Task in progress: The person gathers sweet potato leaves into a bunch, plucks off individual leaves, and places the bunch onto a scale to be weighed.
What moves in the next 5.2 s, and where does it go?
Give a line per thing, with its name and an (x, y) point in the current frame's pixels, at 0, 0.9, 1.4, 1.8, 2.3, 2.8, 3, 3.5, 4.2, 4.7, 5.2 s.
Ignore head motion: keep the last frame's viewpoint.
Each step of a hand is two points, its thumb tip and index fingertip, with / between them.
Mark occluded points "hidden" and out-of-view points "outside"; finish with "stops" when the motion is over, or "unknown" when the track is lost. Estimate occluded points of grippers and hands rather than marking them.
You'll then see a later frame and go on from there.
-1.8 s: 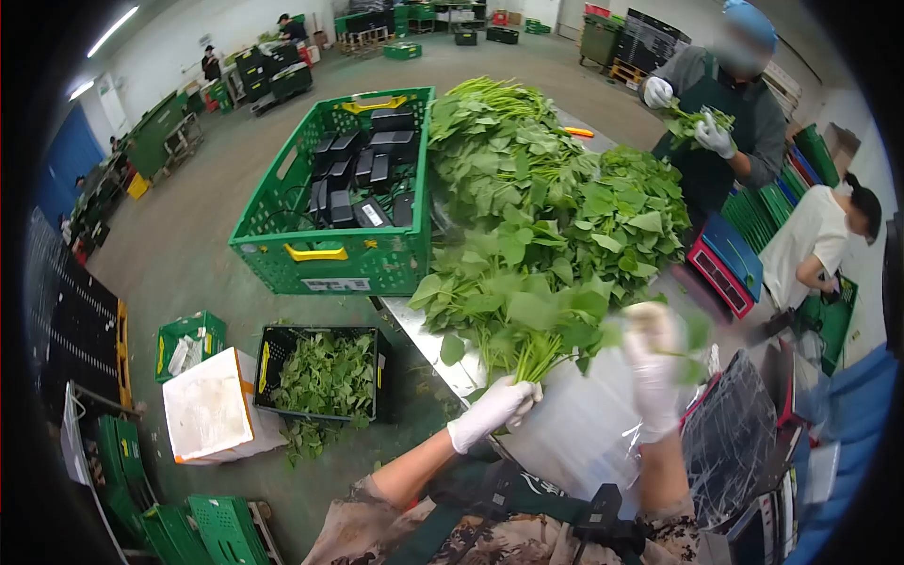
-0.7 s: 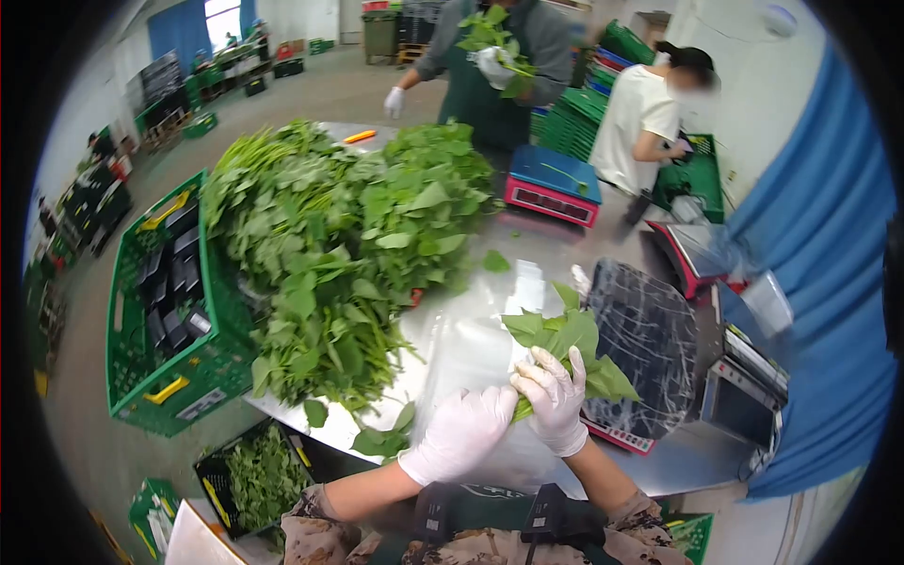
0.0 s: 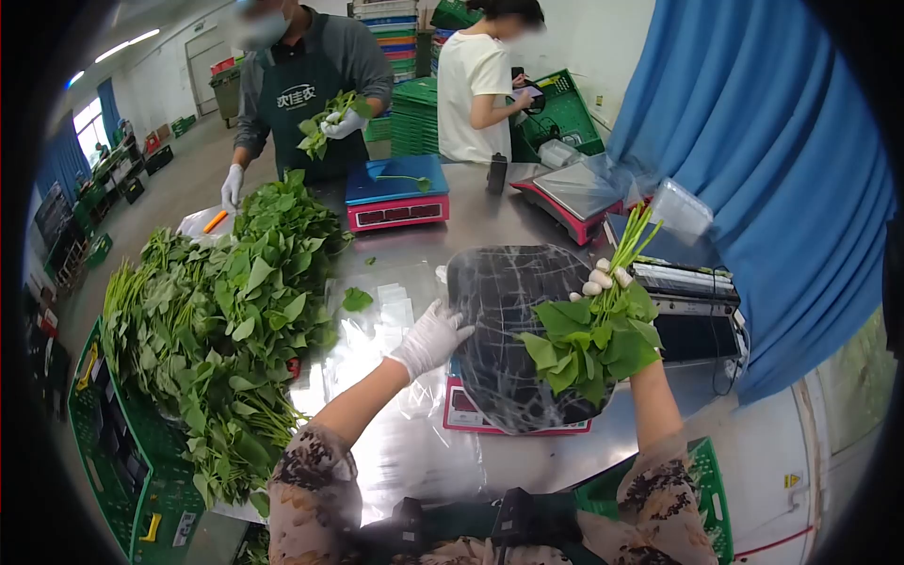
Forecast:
small bunch of sweet potato leaves: (596, 325) (534, 325) (534, 315) stops
sweet potato leaf sprig: hidden hidden hidden hidden (222, 438) (180, 419) (180, 424) (169, 441) (205, 541) hidden hidden
left hand: (455, 342)/(471, 327) (500, 407)/(503, 368) (395, 440)/(376, 413) (249, 507)/(237, 499) (175, 520)/(166, 513) (196, 468)/(201, 455) (201, 457)/(207, 441) (177, 456)/(185, 448) (211, 558)/(215, 552) (229, 556)/(232, 560) (221, 512)/(227, 507)
right hand: (621, 269)/(609, 269) (500, 330)/(505, 311) (391, 378)/(381, 369) (252, 486)/(250, 476) (233, 455)/(233, 448) (195, 434)/(200, 443) (199, 442)/(204, 448) (190, 460)/(200, 464) (222, 457)/(225, 453) (223, 437)/(228, 431) (210, 426)/(210, 426)

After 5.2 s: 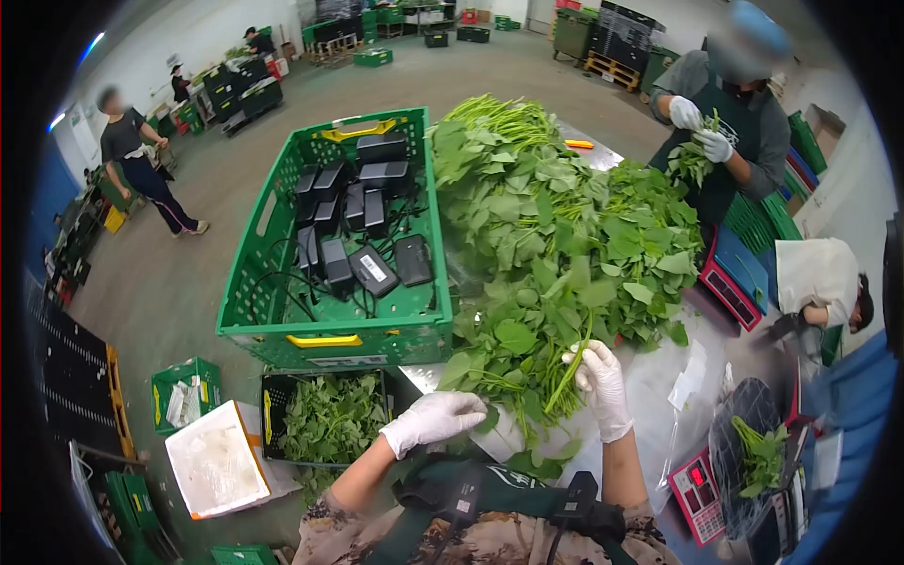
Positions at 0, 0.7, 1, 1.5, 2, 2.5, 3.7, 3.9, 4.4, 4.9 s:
large bunch of sweet potato leaves: (583, 339) (539, 315) (535, 317) (494, 314) (351, 309) (371, 319) (489, 303) (501, 303) (496, 327) (527, 342)
single sweet potato leaf: hidden hidden (557, 326) (605, 345) (652, 339) hidden hidden hidden hidden hidden
left hand: (481, 416)/(481, 410) (541, 399)/(530, 394) (533, 396)/(518, 395) (518, 383)/(517, 381) (435, 352)/(439, 349) (420, 375)/(423, 365) (504, 352)/(508, 351) (515, 356)/(519, 353) (512, 381)/(521, 390) (523, 408)/(524, 425)
right hand: (582, 351)/(574, 347) (545, 371)/(549, 356) (536, 382)/(538, 371) (563, 368)/(558, 365) (608, 361)/(600, 357) (530, 393)/(535, 386) (537, 402)/(542, 390) (527, 402)/(529, 392) (505, 424)/(509, 419) (568, 351)/(573, 343)

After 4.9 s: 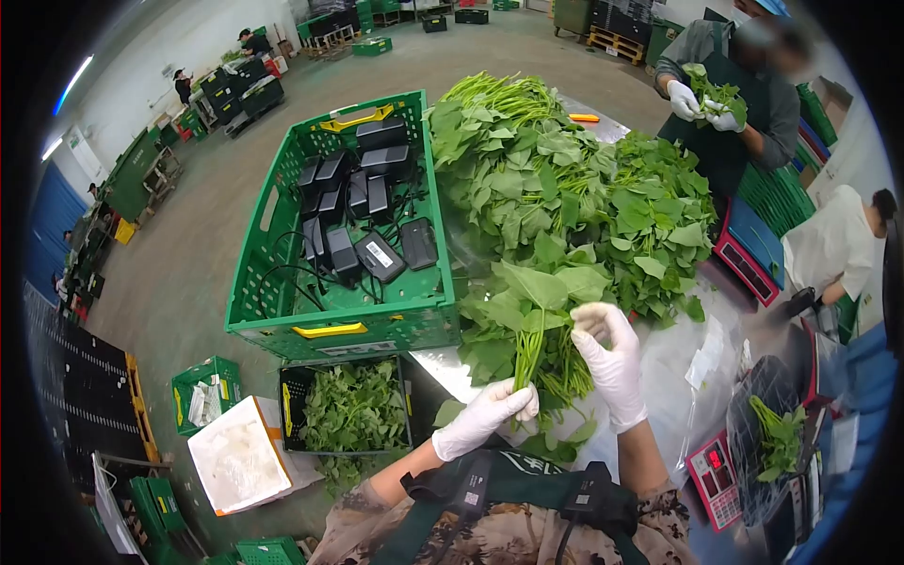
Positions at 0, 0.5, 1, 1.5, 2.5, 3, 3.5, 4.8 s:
large bunch of sweet potato leaves: (531, 322) (378, 390) (349, 390) (464, 289) (486, 314) (515, 322) (504, 314) (525, 306)
left hand: (529, 391)/(532, 409) (395, 428)/(387, 418) (348, 414)/(361, 425) (489, 363)/(509, 367) (497, 367)/(507, 361) (534, 368)/(549, 363) (518, 373)/(531, 372) (552, 365)/(561, 359)
right hand: (574, 331)/(579, 321) (594, 338)/(593, 340) (600, 330)/(598, 333) (633, 332)/(606, 332) (601, 352)/(587, 356) (582, 377)/(561, 377) (550, 399)/(546, 396) (566, 381)/(558, 383)

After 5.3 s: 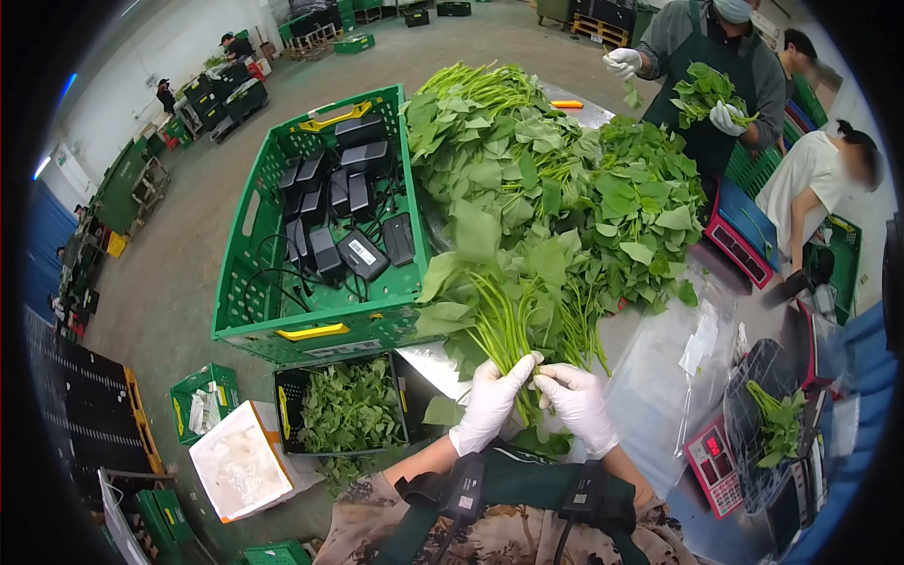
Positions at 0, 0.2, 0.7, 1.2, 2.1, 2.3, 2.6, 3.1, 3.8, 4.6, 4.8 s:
large bunch of sweet potato leaves: (497, 304) (494, 305) (455, 287) (495, 334) (486, 326) (485, 305) (495, 303) (516, 309) (494, 343) (491, 309) (494, 300)
single sweet potato leaf: hidden (564, 310) (628, 364) hidden hidden hidden hidden hidden hidden hidden hidden
left hand: (528, 359)/(535, 355) (522, 357)/(530, 355) (495, 342)/(505, 341) (507, 388)/(516, 392) (509, 391)/(518, 387) (517, 372)/(526, 367) (547, 364)/(548, 359) (541, 388)/(543, 383) (507, 401)/(517, 400) (528, 365)/(539, 367) (539, 359)/(551, 350)
right hand: (538, 380)/(533, 377) (537, 380)/(533, 372) (577, 365)/(571, 362) (577, 330)/(583, 327) (641, 305)/(632, 302) (634, 315)/(625, 312) (564, 349)/(563, 342) (539, 372)/(542, 362) (605, 336)/(603, 338) (598, 357)/(593, 355) (587, 361)/(584, 359)

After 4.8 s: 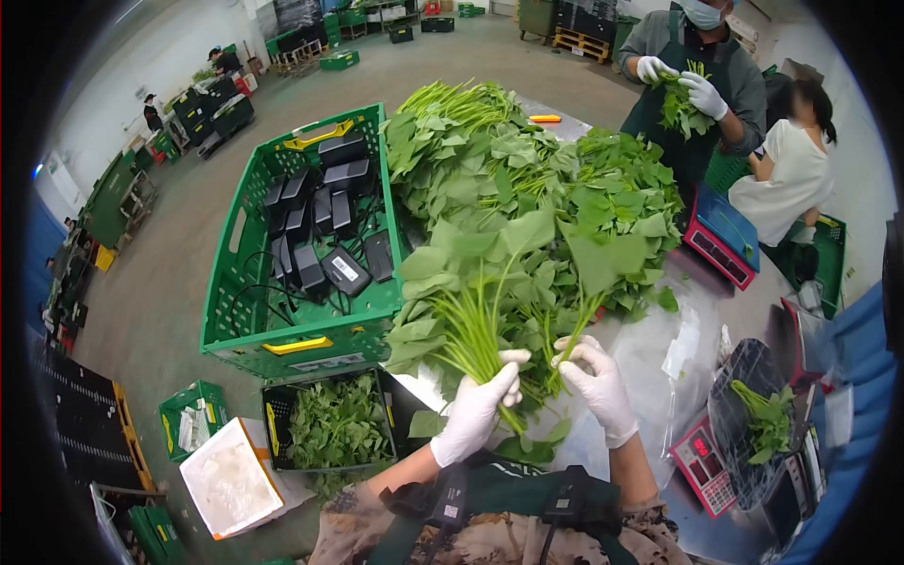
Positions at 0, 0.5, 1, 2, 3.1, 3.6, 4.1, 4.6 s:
large bunch of sweet potato leaves: (469, 311) (467, 330) (471, 337) (486, 336) (485, 356) (486, 364) (473, 330) (474, 330)
left hand: (514, 366)/(526, 358) (499, 384)/(506, 382) (492, 389)/(500, 379) (517, 371)/(519, 375) (517, 406)/(520, 406) (512, 412)/(519, 421) (515, 368)/(521, 368) (511, 379)/(522, 368)
right hand: (563, 366)/(559, 365) (530, 404)/(531, 401) (540, 381)/(548, 386) (528, 387)/(538, 385) (564, 350)/(571, 345) (584, 340)/(580, 342) (559, 376)/(559, 371) (526, 417)/(534, 415)

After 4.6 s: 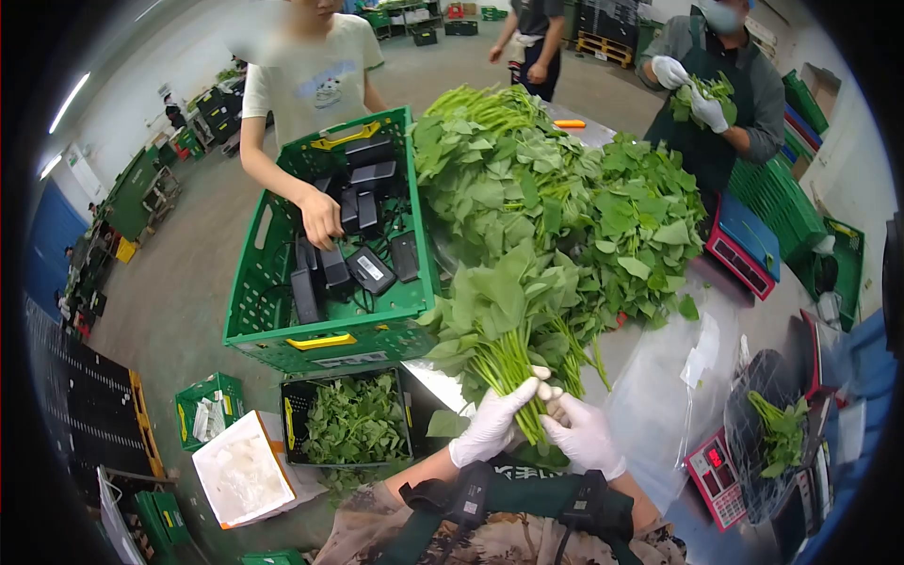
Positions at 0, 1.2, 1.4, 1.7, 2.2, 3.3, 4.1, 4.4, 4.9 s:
large bunch of sweet potato leaves: (497, 332) (474, 345) (483, 342) (488, 344) (473, 365) (467, 367) (482, 355) (484, 348) (494, 338)
left hand: (532, 381)/(543, 371) (523, 387)/(534, 381) (528, 387)/(538, 377) (523, 389)/(536, 383) (512, 403)/(522, 393) (506, 404)/(508, 405) (521, 393)/(524, 393) (533, 382)/(536, 378) (536, 381)/(538, 384)
right hand: (544, 420)/(552, 418) (569, 387)/(572, 382) (549, 405)/(554, 399) (541, 417)/(546, 408) (567, 351)/(573, 345) (578, 354)/(581, 352) (612, 350)/(591, 358) (589, 369)/(571, 379) (553, 405)/(559, 384)

